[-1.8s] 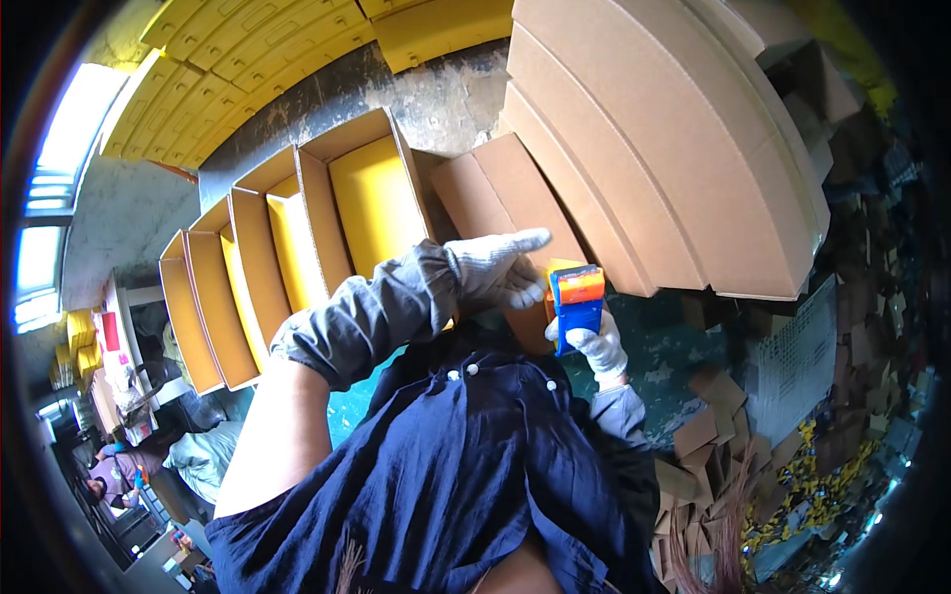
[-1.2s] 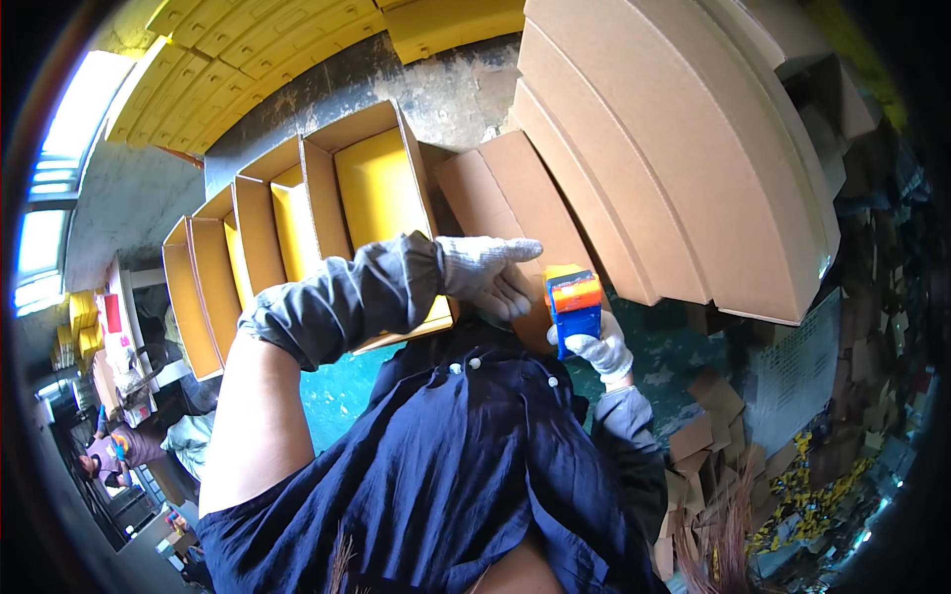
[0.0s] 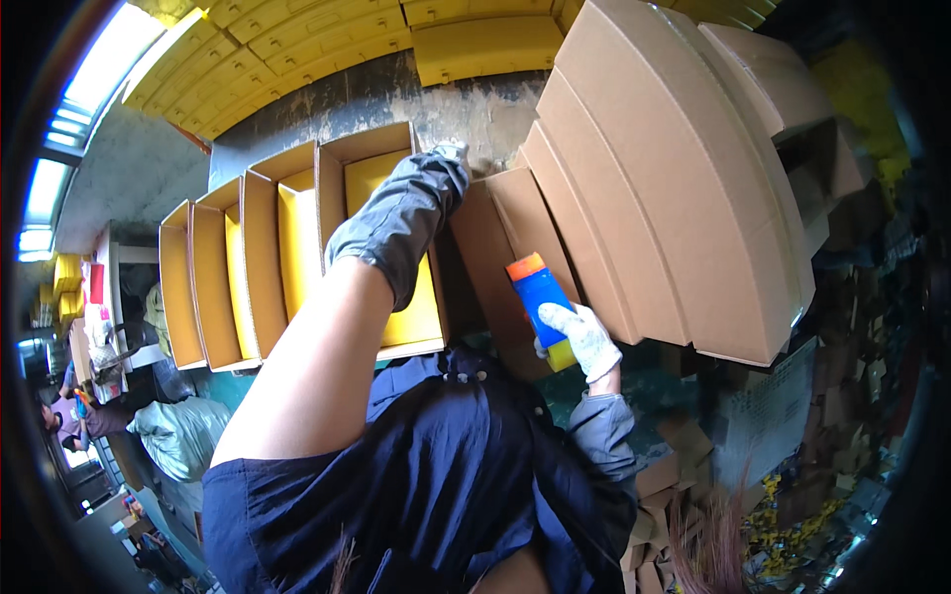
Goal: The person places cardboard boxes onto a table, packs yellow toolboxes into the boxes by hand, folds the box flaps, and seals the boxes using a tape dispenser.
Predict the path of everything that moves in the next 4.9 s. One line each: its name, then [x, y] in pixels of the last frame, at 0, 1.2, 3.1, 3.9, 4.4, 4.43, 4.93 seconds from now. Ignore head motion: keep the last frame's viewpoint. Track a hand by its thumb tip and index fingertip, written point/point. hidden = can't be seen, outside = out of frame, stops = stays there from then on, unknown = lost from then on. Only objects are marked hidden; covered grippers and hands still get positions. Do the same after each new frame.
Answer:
blue and orange tape dispenser: [542, 306] [584, 421] [469, 325] [483, 336] [463, 333] [462, 332] [450, 320]
long brown cardboard box: [508, 260] [524, 271] [493, 226] stops
long brown cardboard box: [379, 245] [379, 245] [442, 281] [431, 287] [399, 276] [399, 276] [431, 282]
left hand: [487, 167]/[484, 168] [541, 375]/[569, 366] [365, 250]/[398, 227] [406, 219]/[402, 182] [444, 314]/[455, 290] [444, 314]/[454, 286] [393, 196]/[399, 191]
right hand: [545, 311]/[541, 320] [592, 429]/[581, 431] [448, 371]/[466, 333] [493, 376]/[481, 333] [458, 362]/[459, 342] [458, 360]/[459, 339] [450, 339]/[449, 329]

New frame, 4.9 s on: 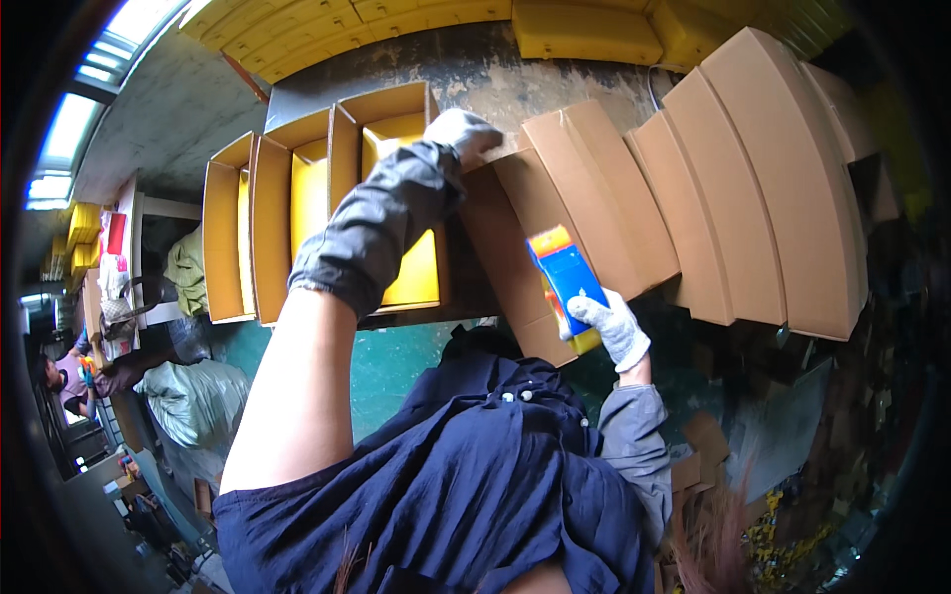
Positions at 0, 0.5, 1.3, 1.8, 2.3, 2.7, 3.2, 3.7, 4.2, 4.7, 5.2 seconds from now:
blue and orange tape dispenser: [566, 285] [566, 288] [606, 403] [598, 393] [605, 356] [647, 399] [636, 408] [575, 348] [525, 269] [529, 228] [589, 140]
long brown cardboard box: [528, 249] [530, 252] [534, 249] [514, 241] [524, 239] [595, 171] [612, 132] stops
long brown cardboard box: [391, 200] [391, 200] [391, 200] [391, 200] [391, 200] [391, 200] [395, 202] [481, 250] [486, 244] [508, 241] [512, 235]
left hand: [497, 157]/[501, 154] [511, 158]/[494, 150] [555, 373]/[589, 344] [552, 349]/[550, 336] [507, 313]/[509, 298] [590, 269]/[565, 219] [404, 301]/[389, 296] [435, 245]/[422, 206] [412, 269]/[421, 268] [448, 206]/[409, 165] [440, 203]/[432, 177]
right hand: [572, 303]/[558, 296] [572, 292]/[561, 301] [611, 405]/[601, 408] [589, 374]/[586, 393] [599, 364]/[601, 357] [642, 420]/[640, 397] [635, 440]/[629, 399] [538, 372]/[560, 355] [519, 317]/[536, 273] [541, 278]/[504, 238] [548, 211]/[514, 201]

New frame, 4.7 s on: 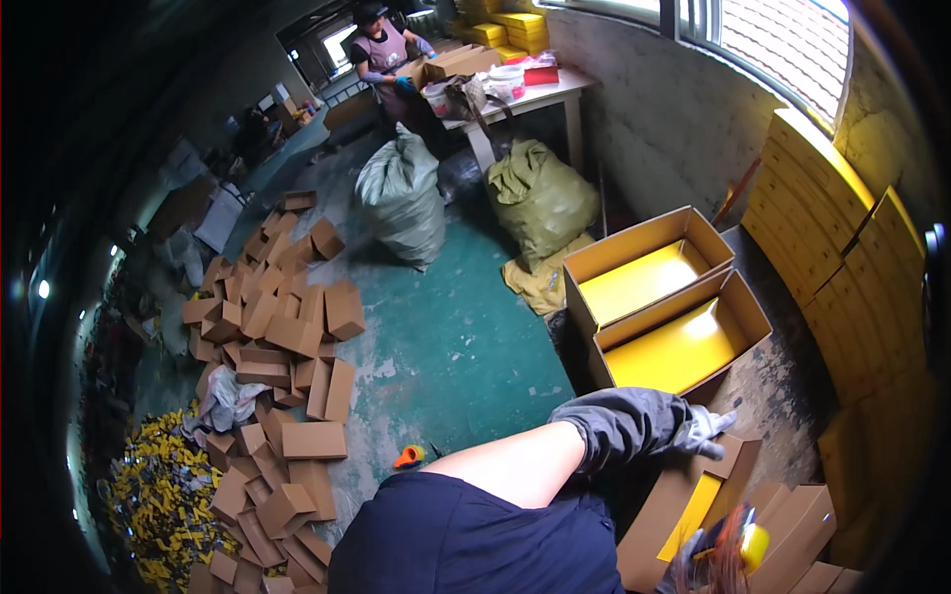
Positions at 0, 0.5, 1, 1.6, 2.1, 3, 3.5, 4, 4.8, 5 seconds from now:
blue and orange tape dispenser: [734, 544] [783, 539] [705, 508] [670, 560] [673, 553] [677, 548] outside outside outside outside
long brown cardboard box: [688, 512] [692, 513] [677, 494] [683, 505] [693, 494] [670, 514] [680, 512] [671, 497] [780, 561] [785, 580]
left hand: [714, 461]/[730, 409] [712, 452]/[724, 431] [709, 438]/[724, 425] [718, 463]/[736, 441] [696, 524]/[700, 519] [694, 466]/[723, 453] [593, 587]/outside [570, 551]/[586, 558] [720, 576]/[746, 537] [726, 429]/[745, 396]
right hand: [705, 568]/[717, 527] [728, 538]/[726, 508] [674, 511]/[696, 506] [655, 587]/[644, 568] [662, 572]/[654, 556] [683, 558]/[665, 556] outside outside outside outside

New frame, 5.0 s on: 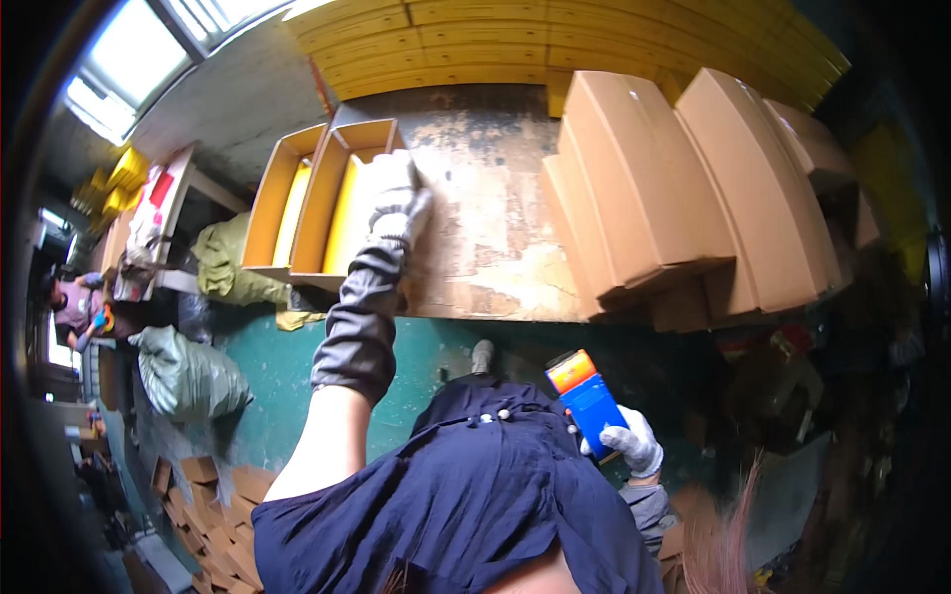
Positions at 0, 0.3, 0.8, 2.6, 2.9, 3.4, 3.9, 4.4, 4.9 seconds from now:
blue and orange tape dispenser: [587, 401] [593, 338] [476, 320] [438, 275] [468, 287] [553, 316] [561, 353] [542, 283] [537, 329]
long brown cardboard box: [349, 200] [380, 203] [429, 275] [428, 290] [435, 295] [443, 283] [444, 284] [415, 286] [449, 226]
left hand: [429, 194]/[411, 165] [405, 255]/[400, 240] [366, 278]/[352, 242] [409, 264]/[415, 262] [367, 262]/[368, 266] [398, 296]/[390, 261] [531, 339]/[542, 309] [402, 333]/[368, 306] [409, 292]/[443, 271]
right hand: [608, 431]/[584, 416] [596, 381]/[582, 347] [492, 348]/[485, 332] [455, 289]/[450, 289] [473, 285]/[480, 295] [557, 313]/[569, 325] [541, 340]/[565, 343] [530, 314]/[550, 296] [529, 345]/[537, 333]

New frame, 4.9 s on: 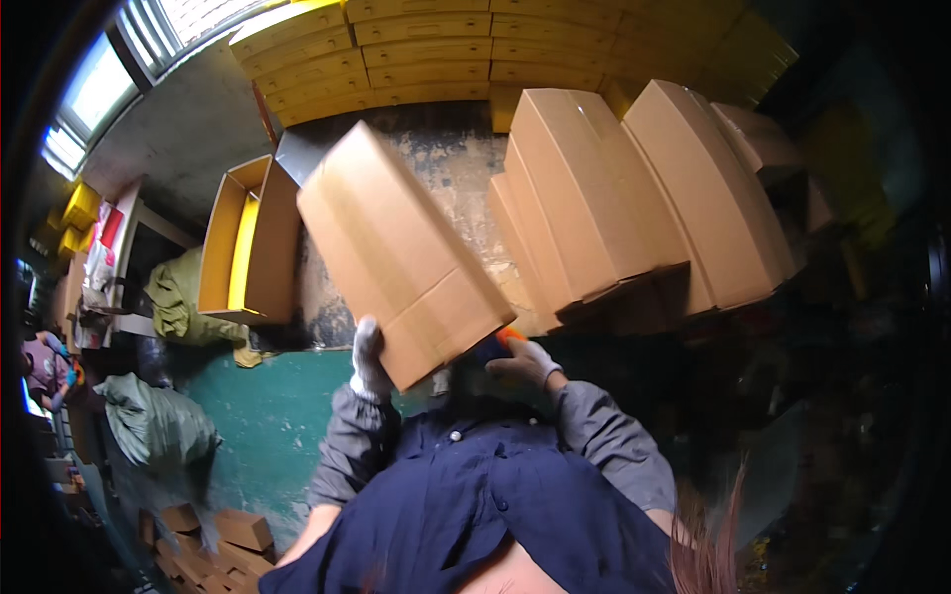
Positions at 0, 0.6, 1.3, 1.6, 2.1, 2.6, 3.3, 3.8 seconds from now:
blue and orange tape dispenser: [498, 346] [521, 347] [416, 293] [411, 303] [403, 208] [382, 265] [376, 294] [335, 307]
long brown cardboard box: [403, 255] [599, 131] stops
long brown cardboard box: [248, 242] [245, 243] [319, 319] [336, 310] [351, 310] [362, 319] [318, 324] [351, 322]
left hand: [369, 326]/[399, 300] [295, 207]/[282, 202] [297, 322]/[295, 300] [302, 335]/[283, 310] [329, 319]/[291, 285] [298, 308]/[287, 299] [344, 289]/[350, 281] [285, 302]/[291, 303]
right hand: [492, 363]/[498, 350] [534, 370]/[513, 351] [425, 332]/[413, 316] [423, 338]/[405, 316] [401, 252]/[397, 212] [385, 302]/[386, 272] [390, 293]/[395, 305] [353, 304]/[357, 310]

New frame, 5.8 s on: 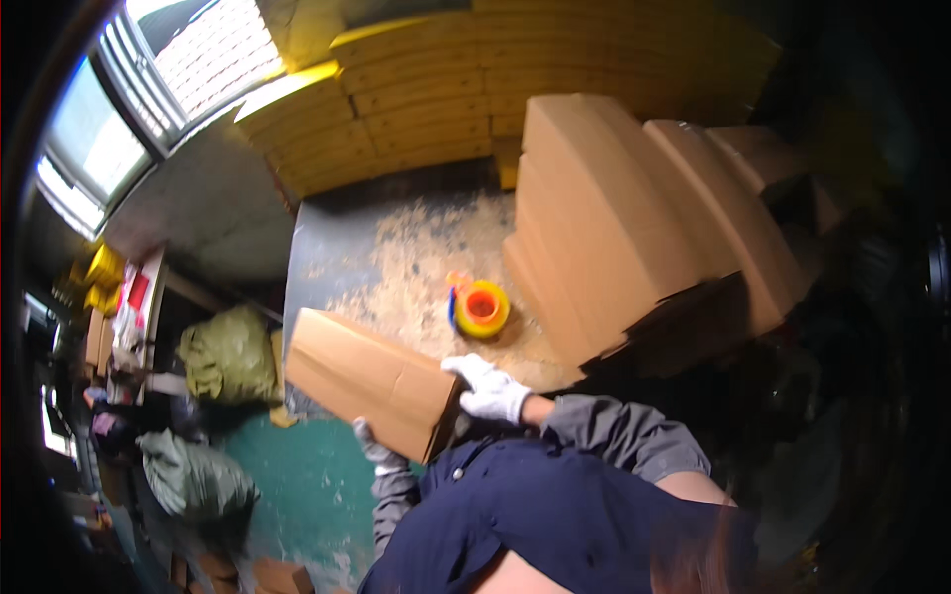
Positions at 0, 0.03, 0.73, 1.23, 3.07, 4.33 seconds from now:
long brown cardboard box: [371, 383] [371, 372] [730, 153] [603, 301] hidden hidden
left hand: [353, 430]/[361, 406] [348, 424]/[357, 396] [620, 125]/[591, 147] [393, 539]/[385, 535] outside outside
right hand: [465, 390]/[448, 366] [471, 387]/[456, 363] [528, 414]/[522, 400] [519, 567]/[517, 556] outside outside

